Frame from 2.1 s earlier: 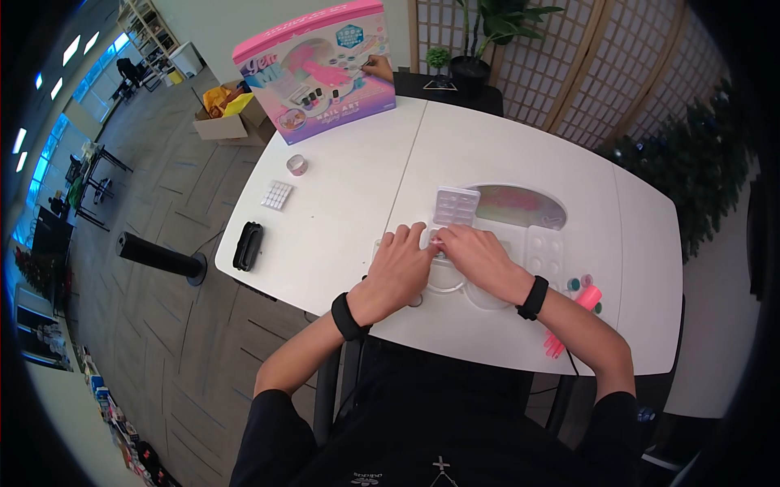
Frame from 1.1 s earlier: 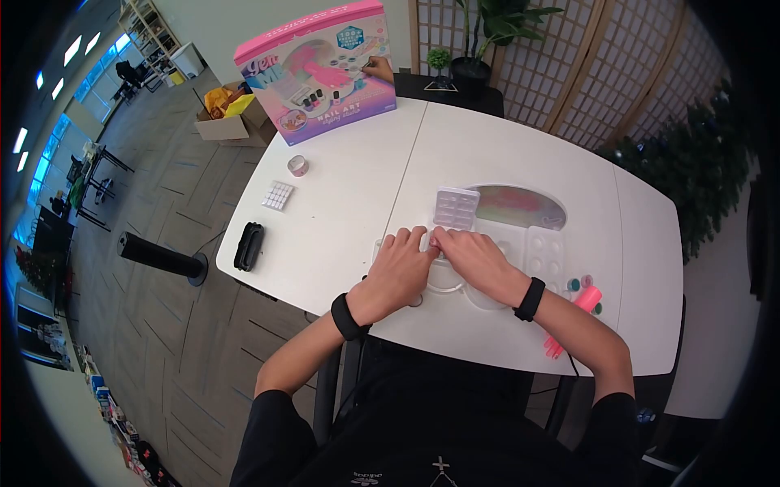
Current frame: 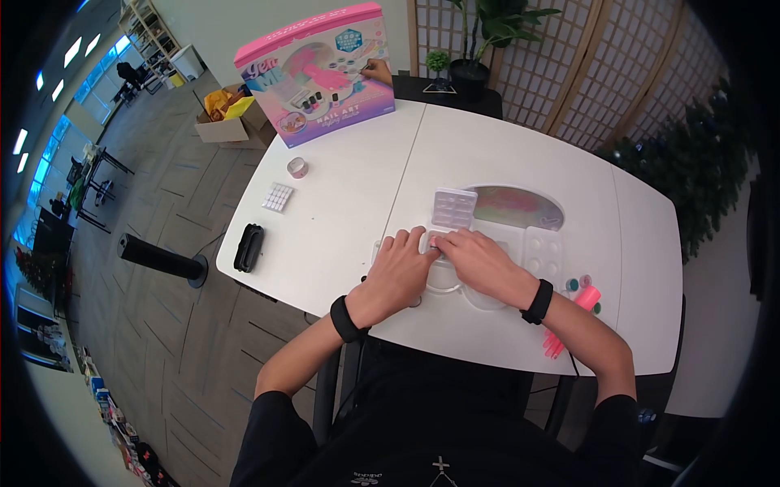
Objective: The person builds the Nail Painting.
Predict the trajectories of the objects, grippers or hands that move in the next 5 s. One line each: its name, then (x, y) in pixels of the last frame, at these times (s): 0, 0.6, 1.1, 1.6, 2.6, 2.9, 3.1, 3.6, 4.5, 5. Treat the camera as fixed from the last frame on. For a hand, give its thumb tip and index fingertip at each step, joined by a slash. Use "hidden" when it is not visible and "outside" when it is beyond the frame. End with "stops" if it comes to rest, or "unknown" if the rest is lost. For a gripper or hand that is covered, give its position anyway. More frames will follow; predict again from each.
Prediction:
white nail sticker roll: hidden hidden (413, 303) (411, 302) (479, 344) (480, 342) (478, 342) (476, 346) (480, 349) (488, 355)
left hand: (416, 265)/(436, 250) (418, 267)/(432, 250) (353, 251)/(364, 244) (414, 319)/(411, 308) (458, 356)/(468, 350) (468, 357)/(477, 341) (471, 349)/(477, 341) (468, 355)/(469, 349) (471, 357)/(470, 356) (478, 363)/(485, 354)
right hand: (457, 257)/(438, 241) (463, 262)/(441, 240) (491, 320)/(460, 299) (479, 367)/(468, 348) (487, 337)/(475, 336) (484, 343)/(479, 340) (479, 350)/(479, 345) (478, 351)/(475, 345) (481, 353)/(477, 351) (484, 352)/(491, 358)

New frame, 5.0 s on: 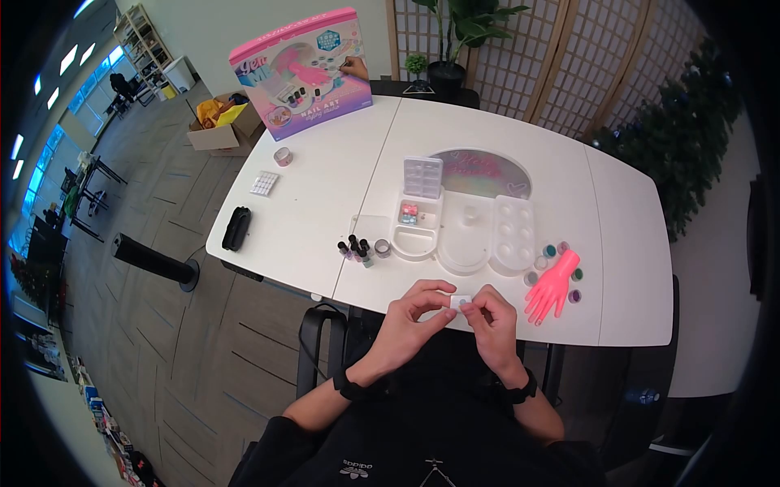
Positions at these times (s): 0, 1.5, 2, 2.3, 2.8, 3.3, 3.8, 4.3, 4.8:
white nail sticker roll: (461, 302) (460, 300) (457, 301) (454, 303) (458, 298) (460, 300) (445, 277) (440, 255) (442, 248)
left hand: (453, 315)/(459, 305) (449, 309)/(457, 309) (444, 301)/(449, 310) (443, 296)/(446, 314) (447, 306)/(455, 305) (452, 317)/(456, 301) (444, 293)/(437, 291) (443, 268)/(434, 270) (439, 251)/(433, 255)
right hand: (459, 305)/(467, 313) (451, 312)/(466, 316) (446, 319)/(457, 316) (445, 317)/(458, 316) (454, 305)/(463, 300) (462, 298)/(460, 301) (451, 287)/(449, 282) (447, 266)/(451, 264) (446, 265)/(450, 253)

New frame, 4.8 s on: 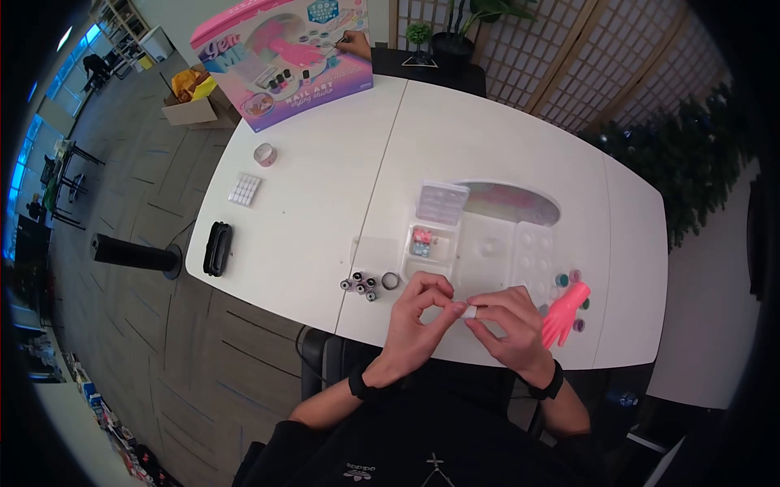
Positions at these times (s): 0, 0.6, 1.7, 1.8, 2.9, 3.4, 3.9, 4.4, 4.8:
white nail sticker roll: (468, 312) (454, 266) hidden hidden hidden hidden (440, 248) stops
purple nail sticker roll: (390, 281) (390, 281) (390, 281) (390, 281) (390, 281) (390, 281) (390, 280) (408, 299) (455, 336)
left hand: (461, 307)/(453, 310) (441, 293)/(437, 280) (455, 338)/(457, 321) (455, 338)/(457, 321) (433, 331)/(435, 314) (401, 315)/(399, 300) (393, 303)/(388, 284) (411, 317)/(406, 308) (452, 353)/(449, 346)
right hand: (467, 322)/(475, 315) (458, 273)/(464, 260) (443, 251)/(446, 248) (443, 251)/(445, 247) (454, 252)/(448, 246) (446, 252)/(444, 246) (446, 257)/(446, 248) (468, 323)/(465, 312) (473, 352)/(460, 336)

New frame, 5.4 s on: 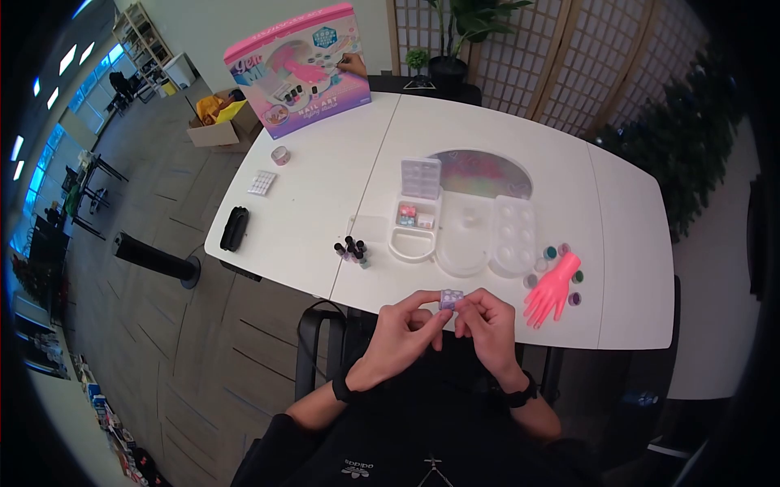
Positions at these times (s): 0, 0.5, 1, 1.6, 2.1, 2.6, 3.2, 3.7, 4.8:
purple nail sticker roll: (451, 300) (449, 312) (449, 318) (462, 324) (454, 318) (443, 326) (449, 232) (422, 210) hidden
left hand: (448, 311)/(450, 298) (441, 321)/(445, 323) (444, 326)/(446, 331) (457, 349)/(456, 334) (452, 338)/(444, 336) (442, 332)/(440, 335) (428, 272)/(426, 249) (432, 249)/(421, 221) (344, 235)/(355, 206)
right hand: (456, 301)/(450, 309) (457, 320)/(447, 314) (460, 314)/(450, 319) (473, 317)/(466, 324) (472, 316)/(466, 321) (446, 338)/(447, 323) (450, 240)/(455, 228) (426, 214)/(428, 205) (427, 221)/(430, 217)

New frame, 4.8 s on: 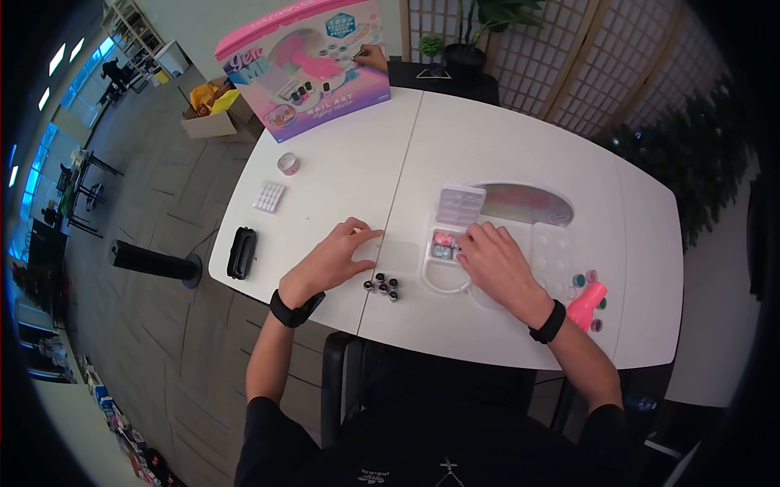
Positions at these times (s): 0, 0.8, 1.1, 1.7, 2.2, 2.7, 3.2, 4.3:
clear plastic lid: (396, 254) (402, 236) (451, 245) stops
purple nail polish bottle: (369, 286) (369, 286) (369, 286) (369, 286) (369, 286) (369, 286) (359, 279) (446, 274)
left hand: (371, 266)/(382, 233) (382, 254)/(381, 219) (424, 263)/(432, 226) (428, 261)/(440, 226) (428, 256)/(441, 226) (369, 292)/(367, 281) (356, 272)/(350, 265) (444, 274)/(450, 260)
right hand: (465, 255)/(469, 250) (483, 249)/(488, 243) (473, 268)/(479, 231) (473, 269)/(479, 234) (474, 268)/(477, 235) (470, 271)/(472, 237) (473, 281)/(473, 258) (445, 288)/(453, 268)

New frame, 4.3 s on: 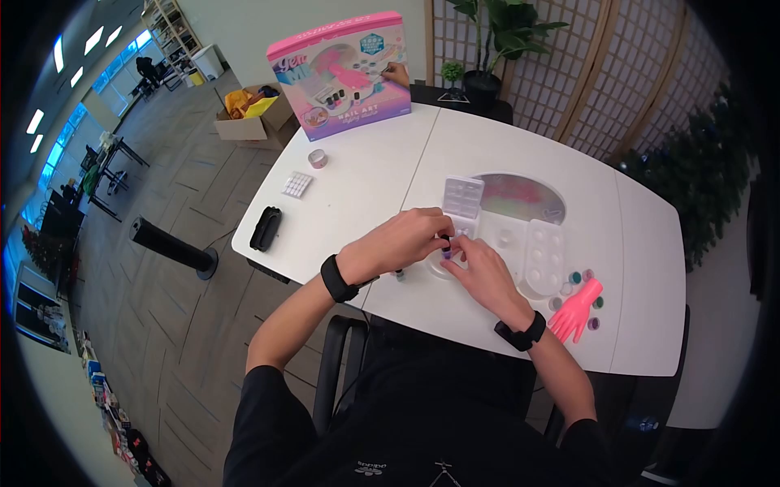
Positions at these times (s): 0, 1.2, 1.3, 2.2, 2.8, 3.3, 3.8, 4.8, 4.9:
light pink nail polish bottle: (389, 254) (389, 254) (389, 255) (405, 247) (445, 256) (438, 263) (437, 270) (437, 285) (437, 285)
hot pink nail polish bottle: (399, 258) (399, 258) (399, 258) (417, 262) (463, 261) (464, 254) (454, 254) stops
left hand: (444, 246)/(450, 235) (386, 268)/(392, 251) (388, 270)/(394, 253) (409, 259)/(416, 244) (444, 249)/(456, 232) (435, 267)/(450, 245) (434, 289)/(449, 270) (396, 277)/(405, 264) (396, 275)/(404, 264)
right hand: (445, 264)/(453, 249) (445, 278)/(445, 266) (445, 278)/(445, 266) (435, 280)/(440, 256) (458, 274)/(463, 264) (461, 266)/(468, 255) (454, 263)/(461, 257) (463, 271)/(467, 252) (463, 272)/(466, 256)

